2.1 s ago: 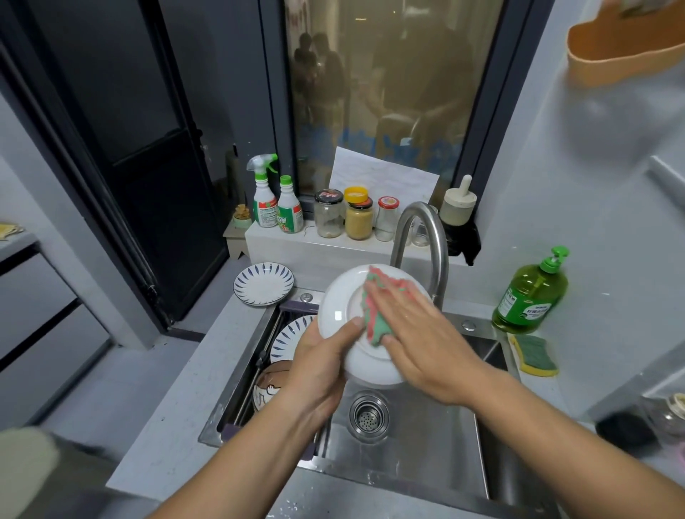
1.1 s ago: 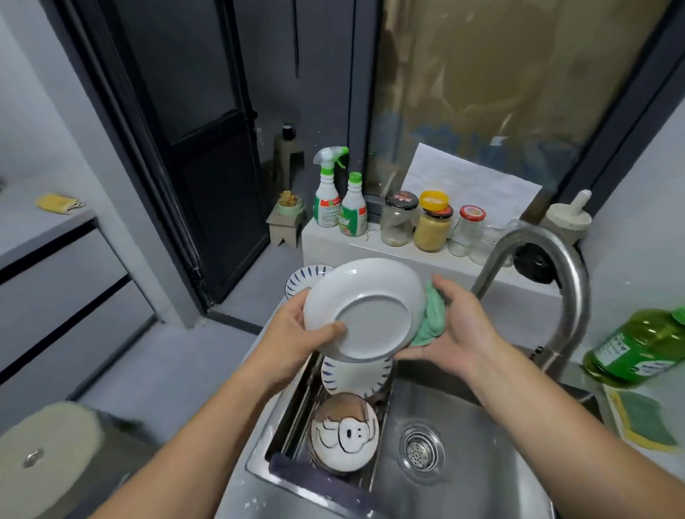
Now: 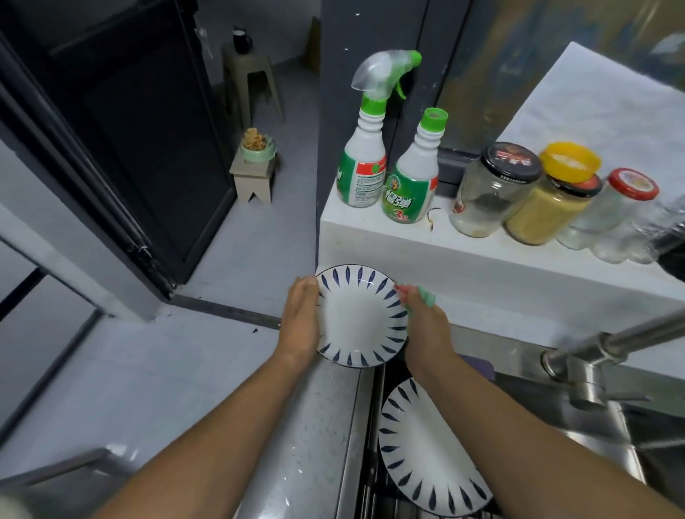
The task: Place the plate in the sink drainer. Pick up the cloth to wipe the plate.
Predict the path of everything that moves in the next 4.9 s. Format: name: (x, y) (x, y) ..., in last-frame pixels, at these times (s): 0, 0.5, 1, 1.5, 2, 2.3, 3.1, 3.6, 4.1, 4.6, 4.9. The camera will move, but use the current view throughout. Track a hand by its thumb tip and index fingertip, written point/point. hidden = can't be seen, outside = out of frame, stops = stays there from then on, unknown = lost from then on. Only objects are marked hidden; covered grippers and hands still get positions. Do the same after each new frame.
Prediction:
green and pink cloth: (421, 296) (420, 290) (432, 292) (517, 390) (518, 440) (515, 440) (544, 443) (645, 486) outside outside hidden
white plate with blue rim marks: (437, 447) (437, 447) (437, 447) (437, 447) (437, 447) (441, 443) (459, 444) (509, 459) outside outside outside
left hand: (316, 278)/(331, 286) (318, 277)/(327, 277) (306, 273)/(317, 276) (377, 335)/(386, 346) (439, 364)/(426, 370) (443, 361)/(425, 406) (433, 349)/(445, 381) (449, 380)/(473, 395) outside outside outside
right hand: (404, 288)/(393, 291) (415, 281)/(400, 279) (453, 282)/(435, 280) (525, 368)/(505, 375) (479, 437)/(498, 441) (487, 443)/(510, 452) (517, 443)/(524, 451) (597, 464)/(594, 466) outside outside unknown

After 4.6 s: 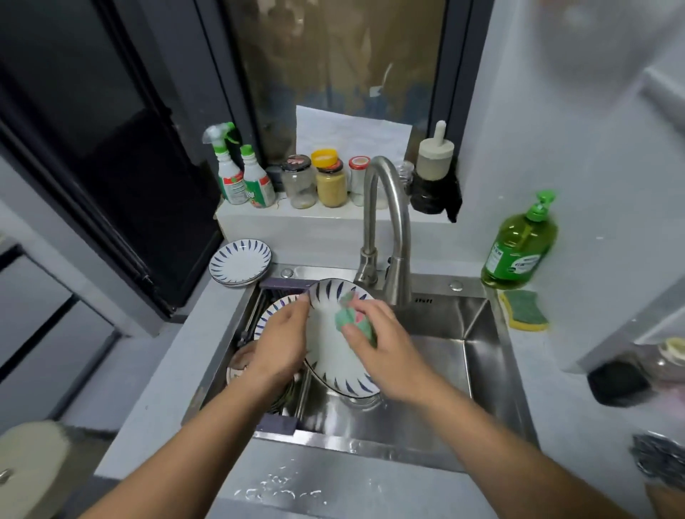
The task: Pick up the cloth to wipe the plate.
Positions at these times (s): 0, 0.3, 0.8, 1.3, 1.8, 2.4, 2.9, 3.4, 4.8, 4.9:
green and pink cloth: (354, 319) (354, 331) (313, 322) (327, 315) (291, 321) (302, 315) (355, 266) (352, 278) (420, 297) (419, 304)
white plate with blue rim marks: (342, 338) (335, 335) (326, 320) (305, 299) (312, 293) (360, 320) (338, 308) (355, 349) (368, 288) (365, 313)
left hand: (306, 291)/(324, 319) (277, 302)/(307, 307) (255, 293)/(294, 297) (238, 273)/(266, 276) (237, 271)/(273, 277) (276, 273)/(318, 282) (274, 271)/(304, 286) (300, 281)/(315, 294) (300, 255)/(320, 276) (300, 255)/(332, 281)
right hand: (341, 324)/(337, 309) (359, 378)/(345, 322) (316, 360)/(301, 317) (308, 367)/(321, 301) (289, 357)/(277, 319) (292, 360)/(287, 310) (354, 285)/(366, 234) (345, 284)/(330, 247) (400, 299)/(396, 294) (399, 306)/(391, 301)

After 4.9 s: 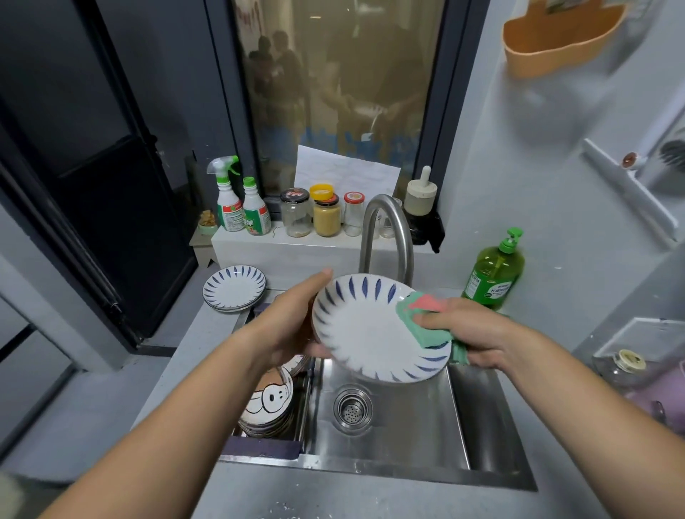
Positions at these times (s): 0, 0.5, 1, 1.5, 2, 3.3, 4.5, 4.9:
green and pink cloth: (427, 320) (413, 302) (387, 323) (408, 319) (419, 314) (391, 263) (438, 277) (440, 257)
white plate with blue rim marks: (381, 327) (374, 315) (375, 314) (383, 310) (387, 317) (379, 306) (371, 295) (372, 278)
left hand: (331, 274)/(356, 299) (328, 288)/(348, 295) (329, 292)/(353, 295) (336, 263)/(333, 251) (359, 342)/(330, 318) (363, 298)/(356, 298) (346, 302)/(351, 297) (338, 276)/(352, 283)
right hand: (411, 321)/(402, 318) (430, 293)/(408, 288) (382, 333)/(370, 320) (410, 309)/(399, 301) (416, 313)/(403, 312) (400, 248)/(377, 255) (417, 303)/(410, 266) (426, 268)/(411, 246)

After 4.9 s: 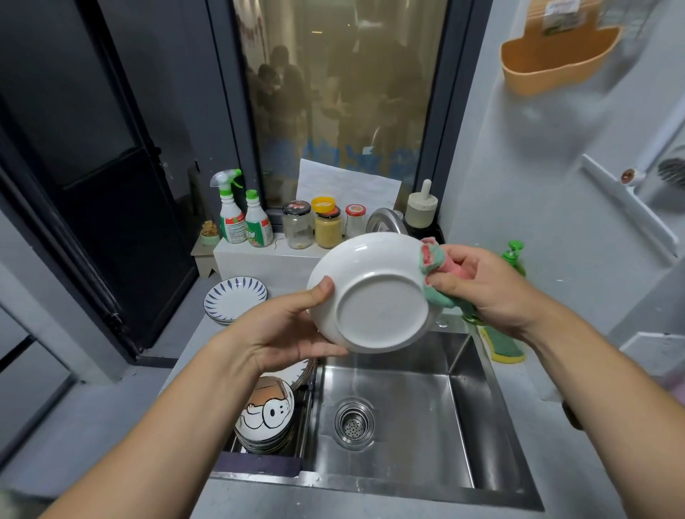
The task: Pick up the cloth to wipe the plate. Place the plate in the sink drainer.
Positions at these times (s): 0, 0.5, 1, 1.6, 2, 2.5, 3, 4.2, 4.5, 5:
green and pink cloth: (442, 273) (411, 275) (436, 285) (420, 292) (435, 294) (430, 307) (361, 338) (260, 284) (260, 282) (275, 289)
white plate with blue rim marks: (375, 293) (388, 321) (372, 303) (381, 341) (374, 300) (370, 325) (317, 310) (241, 299) (241, 301) (236, 299)
left hand: (341, 293)/(354, 298) (373, 319)/(371, 291) (349, 312)/(346, 296) (362, 319)/(355, 297) (355, 309)/(359, 303) (354, 315)/(347, 298) (292, 328)/(284, 302) (209, 284)/(215, 283) (216, 282)/(217, 282) (205, 279)/(199, 282)
right hand: (428, 283)/(413, 261) (401, 291)/(389, 273) (421, 279)/(409, 272) (404, 298)/(403, 292) (418, 291)/(413, 279) (416, 308)/(416, 307) (365, 305)/(338, 306) (258, 281)/(254, 293) (254, 280)/(257, 285) (275, 277)/(274, 282)

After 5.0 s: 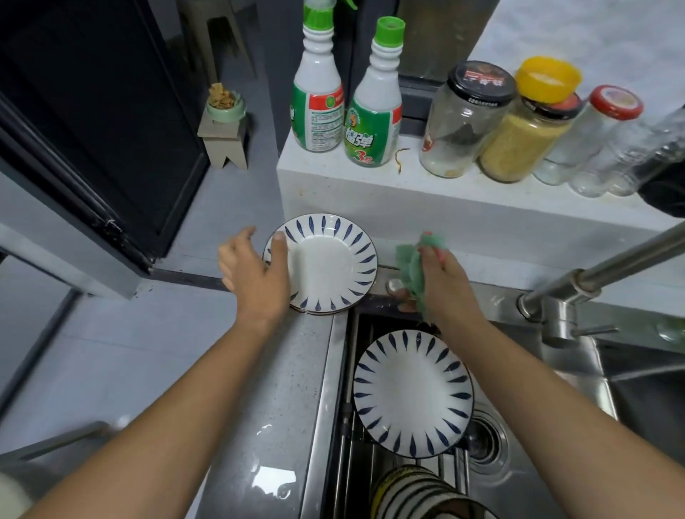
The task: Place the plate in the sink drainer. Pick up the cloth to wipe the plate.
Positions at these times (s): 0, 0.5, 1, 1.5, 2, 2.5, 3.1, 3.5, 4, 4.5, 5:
green and pink cloth: (417, 270) (490, 393) (490, 401) (498, 404) (506, 411) (510, 399) (573, 403) outside outside outside hidden
white plate with blue rim marks: (413, 393) (413, 393) (417, 395) (418, 398) (420, 399) (428, 395) (473, 396) (587, 497) outside outside hidden
left hand: (279, 236)/(260, 232) (428, 335)/(406, 344) (416, 334)/(401, 354) (416, 338)/(405, 339) (401, 335)/(403, 338) (414, 323)/(414, 343) (442, 326)/(456, 337) (527, 400)/(564, 393) outside unknown
right hand: (424, 248)/(411, 251) (485, 388)/(479, 386) (460, 406)/(477, 398) (473, 407)/(479, 401) (478, 409)/(483, 404) (482, 403)/(492, 396) (542, 407)/(542, 403) outside outside outside unknown

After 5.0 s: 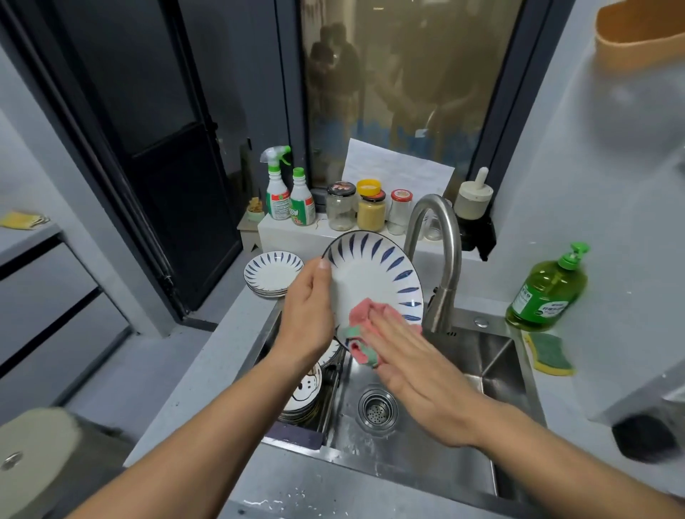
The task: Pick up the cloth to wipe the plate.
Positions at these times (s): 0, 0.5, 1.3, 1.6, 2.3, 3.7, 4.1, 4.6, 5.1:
green and pink cloth: (369, 330) (377, 287) (386, 283) (352, 310) (390, 308) (390, 257) (414, 282) (409, 264) (424, 262)
white plate with blue rim marks: (370, 291) (373, 309) (364, 272) (375, 263) (386, 287) (375, 317) (356, 264) (380, 321) (370, 269)
left hand: (321, 257)/(330, 288) (321, 276)/(343, 292) (306, 238)/(325, 264) (313, 240)/(337, 249) (339, 279)/(365, 281) (370, 299)/(357, 272) (337, 257)/(323, 235) (362, 296)/(352, 272) (353, 255)/(339, 242)
right hand: (379, 360)/(363, 315) (361, 303)/(369, 264) (384, 301)/(390, 249) (335, 335)/(332, 283) (384, 318)/(387, 309) (397, 271)/(394, 225) (400, 282)/(417, 254) (397, 281)/(394, 241) (414, 278)/(442, 238)

